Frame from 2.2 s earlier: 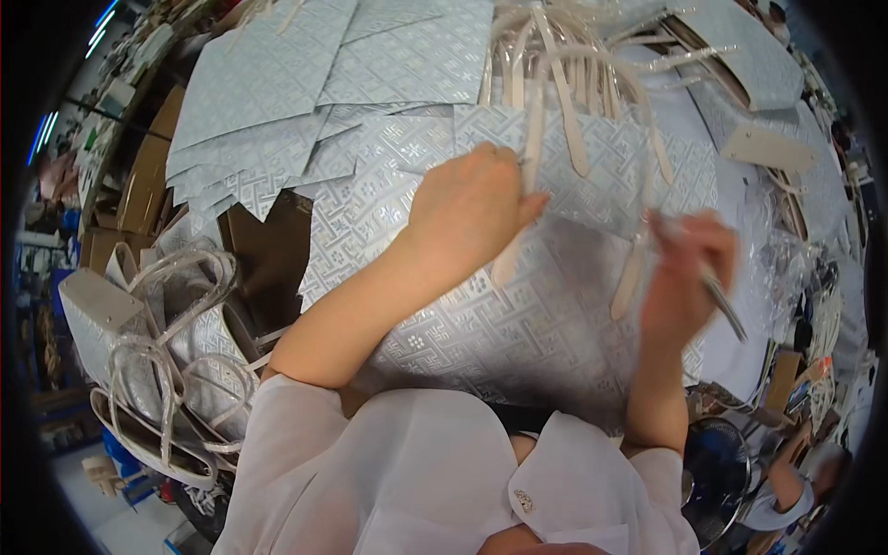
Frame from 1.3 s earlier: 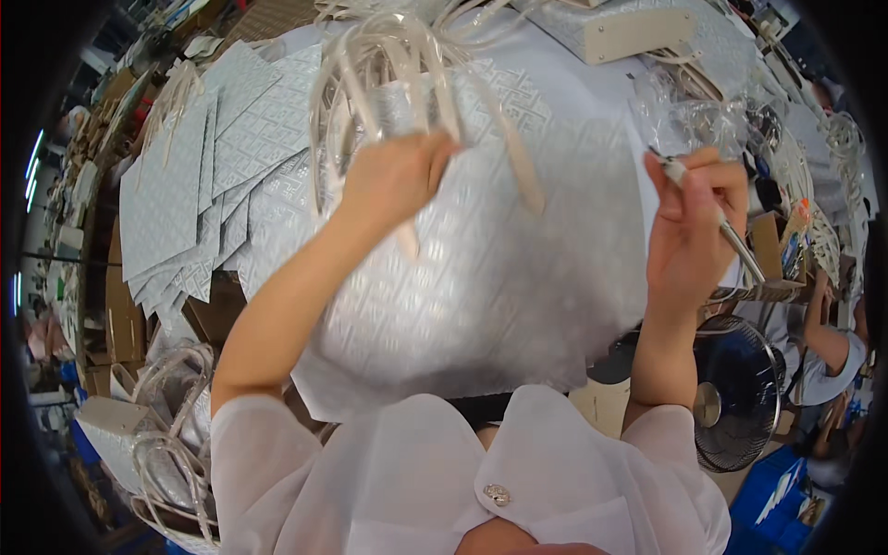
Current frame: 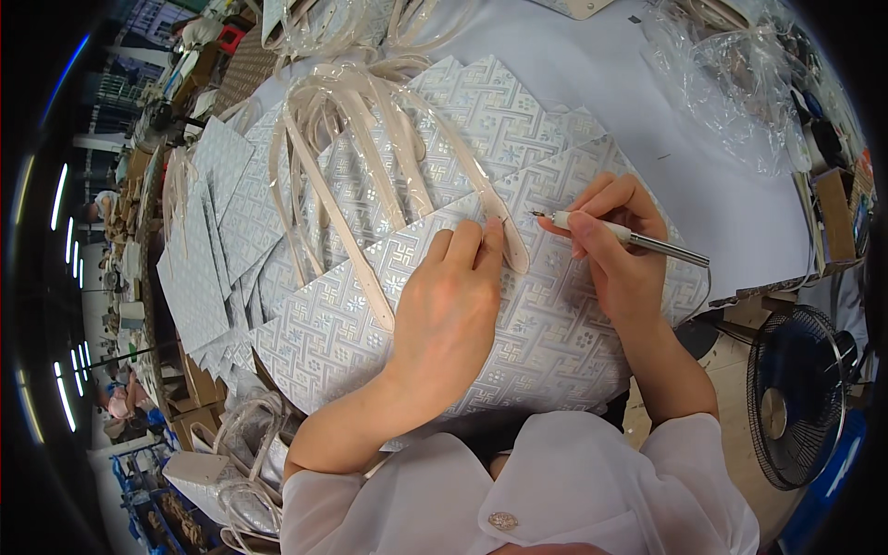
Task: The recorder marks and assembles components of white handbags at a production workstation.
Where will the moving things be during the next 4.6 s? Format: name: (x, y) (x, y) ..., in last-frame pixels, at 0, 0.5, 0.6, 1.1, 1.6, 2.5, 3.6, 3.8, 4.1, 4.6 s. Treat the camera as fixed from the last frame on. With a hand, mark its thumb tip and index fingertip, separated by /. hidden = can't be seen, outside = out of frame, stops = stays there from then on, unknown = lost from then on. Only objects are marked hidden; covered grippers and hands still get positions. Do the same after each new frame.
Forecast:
corded silver and white heat pen: (627, 237) (627, 234) (627, 233) (627, 233) (628, 233) (627, 229) (610, 219) (608, 223) stops
left hand: (478, 279)/(490, 222) (489, 274)/(493, 224) (488, 275)/(495, 223) (489, 284)/(495, 222) (491, 284)/(497, 223) (497, 258)/(503, 216) (509, 192)/(497, 182) stops
right hand: (573, 222)/(588, 217) (575, 215)/(588, 219) (576, 216)/(589, 219) (573, 219)/(587, 214) (578, 218)/(591, 218) (578, 213)/(591, 216) (548, 212)/(562, 209) stops

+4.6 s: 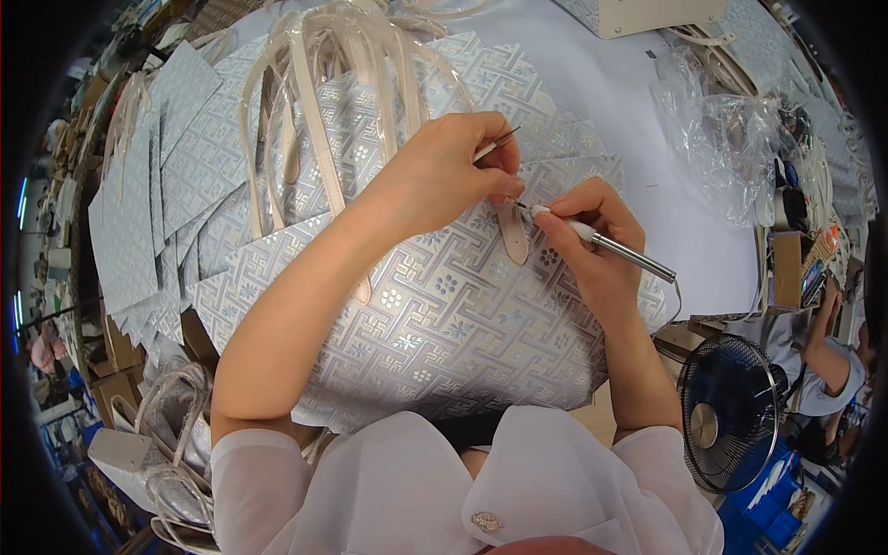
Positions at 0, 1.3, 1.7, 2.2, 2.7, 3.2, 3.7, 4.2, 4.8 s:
corded silver and white heat pen: (601, 240) (514, 257) (514, 259) (521, 247) (520, 235) (456, 238) (452, 246) (453, 245) (522, 264)
thin white-handled awl: (490, 147) hidden hidden (340, 207) (333, 203) (327, 199) (327, 199) (327, 200) hidden
patterned handbag panel with handle: (451, 305) (433, 299) (433, 300) (435, 300) (427, 304) (428, 302) (426, 300) (430, 298) (299, 233)
left hand: (512, 184)/(499, 174) (350, 292)/(352, 246) (351, 297)/(355, 249) (353, 244)/(351, 227) (364, 242)/(351, 241) (358, 223)/(342, 219) (359, 223)/(342, 217) (358, 221)/(341, 216) (148, 131)/(138, 129)
right hand: (543, 220)/(557, 216) (451, 242)/(464, 241) (448, 249)/(463, 244) (460, 240)/(472, 240) (456, 220)/(469, 224) (387, 239)/(401, 231) (389, 243)/(399, 235) (392, 243)/(401, 234) (859, 330)/(849, 335)

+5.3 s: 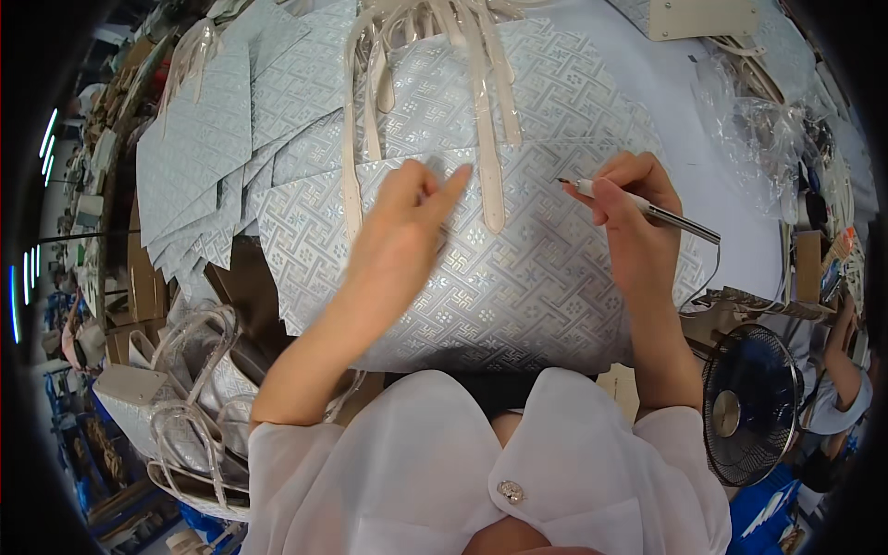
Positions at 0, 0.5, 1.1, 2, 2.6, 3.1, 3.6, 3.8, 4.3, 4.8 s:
corded silver and white heat pen: (644, 208) (619, 190) (623, 180) (656, 175) (590, 205) (584, 208) (606, 177) (553, 172) (480, 163) (453, 157)
thin white-handled awl: hidden (451, 183) (480, 174) (524, 165) (479, 159) (482, 157) (389, 174) (353, 183) (324, 231) (366, 177)
patterned handbag panel with handle: (451, 264) (465, 242) (462, 245) (423, 265) (453, 250) (459, 249) (424, 256) (415, 260) (410, 256) (411, 250)
left hand: (422, 213)/(456, 177) (455, 195)/(484, 174) (494, 184)/(494, 171) (512, 190)/(506, 175) (496, 168)/(483, 153) (494, 165)/(481, 151) (332, 192)/(332, 171) (353, 219)/(353, 177) (338, 241)/(349, 204) (369, 188)/(372, 170)
right hand: (605, 184)/(612, 190) (570, 172)/(580, 174) (586, 165)/(595, 170) (630, 157)/(637, 167) (534, 193)/(542, 185) (533, 196)/(540, 187) (555, 167)/(565, 170) (501, 172)/(514, 170) (431, 173)/(440, 167) (408, 177)/(418, 171)

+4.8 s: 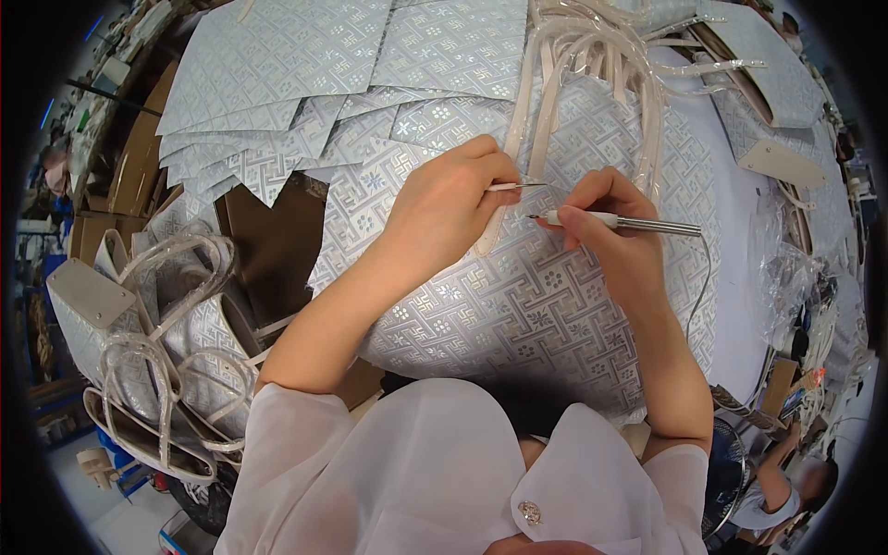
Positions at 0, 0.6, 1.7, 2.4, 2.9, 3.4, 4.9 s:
corded silver and white heat pen: (619, 222) (588, 231) (848, 339) (703, 301) (685, 301) (680, 303) (628, 244)
thin white-handled awl: (505, 186) (491, 179) hidden hidden (637, 227) (639, 226) (522, 213)
patterned handbag panel with handle: (534, 284) (535, 284) (381, 125) (298, 68) stops
patterned handbag panel with handle: hidden hidden (581, 295) (592, 303) (592, 301) (598, 299) (551, 293)
left hand: (504, 199)/(513, 182) (502, 192)/(501, 185) outside (612, 250)/(644, 236) (643, 240)/(641, 228) (644, 241)/(637, 232) (525, 219)/(526, 204)
right hand: (565, 215)/(577, 214) (531, 220)/(543, 213) (842, 355)/(838, 356) (681, 277)/(686, 281) (654, 273)/(662, 276) (649, 273)/(660, 275) (574, 230)/(584, 228)

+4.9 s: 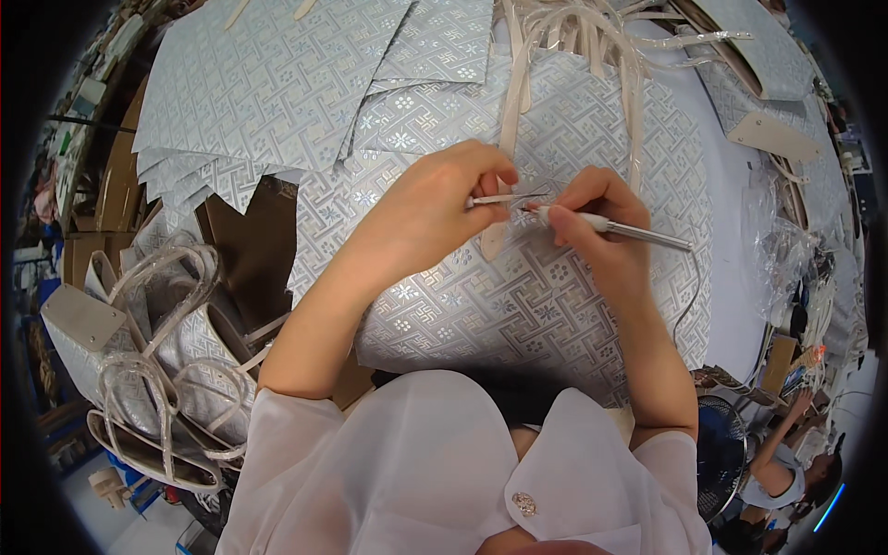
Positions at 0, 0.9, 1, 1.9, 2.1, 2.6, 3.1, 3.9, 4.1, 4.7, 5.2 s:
corded silver and white heat pen: (610, 228) (588, 240) (587, 239) (825, 370) (813, 384) (829, 432) (790, 384) (713, 220) (713, 224) (720, 225) (752, 241)
thin white-handled awl: (495, 200) (498, 193) (496, 193) hidden hidden hidden hidden hidden hidden (623, 153) (664, 171)
patterned handbag panel with handle: (527, 284) (527, 286) (528, 285) (323, 93) (277, 58) stops
patterned handbag panel with handle: hidden hidden hidden (551, 185) (551, 185) (676, 157) (550, 263) (563, 248) (566, 248) (569, 241) (556, 248)
right hand: (552, 214)/(561, 212) (533, 220)/(543, 215) (533, 218)/(543, 213) (832, 367)/(821, 375) (820, 379)/(811, 385) (825, 442)/(817, 446) (796, 359)/(794, 360) (688, 193)/(691, 201) (689, 195)/(688, 200) (700, 198)/(700, 209) (748, 217)/(744, 228)

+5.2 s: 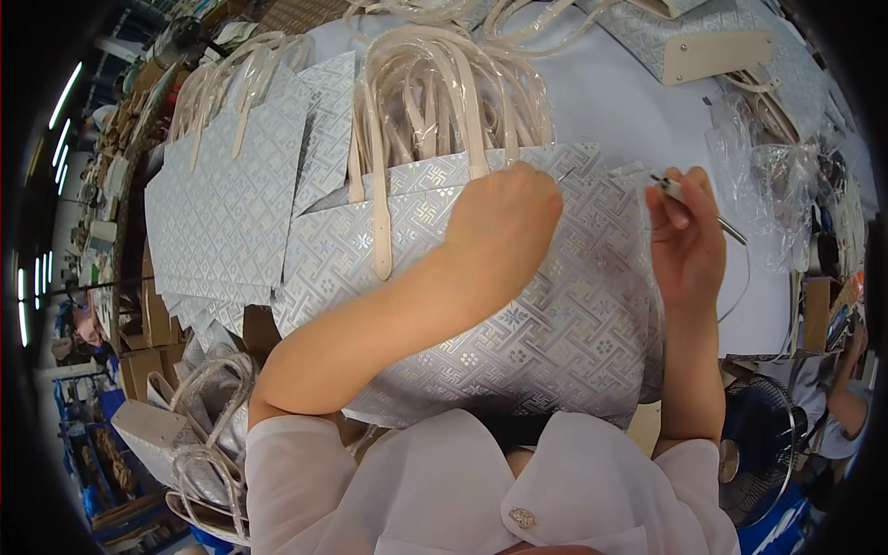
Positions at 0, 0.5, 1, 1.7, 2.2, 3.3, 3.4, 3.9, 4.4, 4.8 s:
corded silver and white heat pen: (701, 208) (677, 209) (614, 222) (608, 223) (620, 176) (480, 177) (475, 176) (465, 201) (461, 205) (556, 147)
thin white-handled awl: (563, 178) (543, 172) (519, 166) (521, 167) hidden (388, 202) (397, 190) (381, 199) (377, 198) hidden
patterned handbag panel with handle: (472, 305) (476, 301) (486, 301) (485, 300) (449, 301) (440, 304) (444, 305) (435, 306) (433, 305) (454, 296)
left hand: (525, 216)/(525, 212) (519, 206)/(511, 197) (520, 205)/(513, 195) (522, 203)/(514, 196) (307, 209)/(318, 188) (397, 223)/(395, 205) (404, 216)/(399, 202) (390, 212)/(380, 204) (391, 206)/(380, 200) (404, 221)/(410, 192)
right hand: (684, 182)/(685, 197) (656, 186)/(657, 196) (552, 216)/(560, 210) (552, 218)/(557, 208) (592, 161)/(589, 171) (442, 185)/(452, 192) (434, 192)/(444, 196) (414, 220)/(426, 214) (410, 226)/(421, 216) (503, 155)/(509, 156)

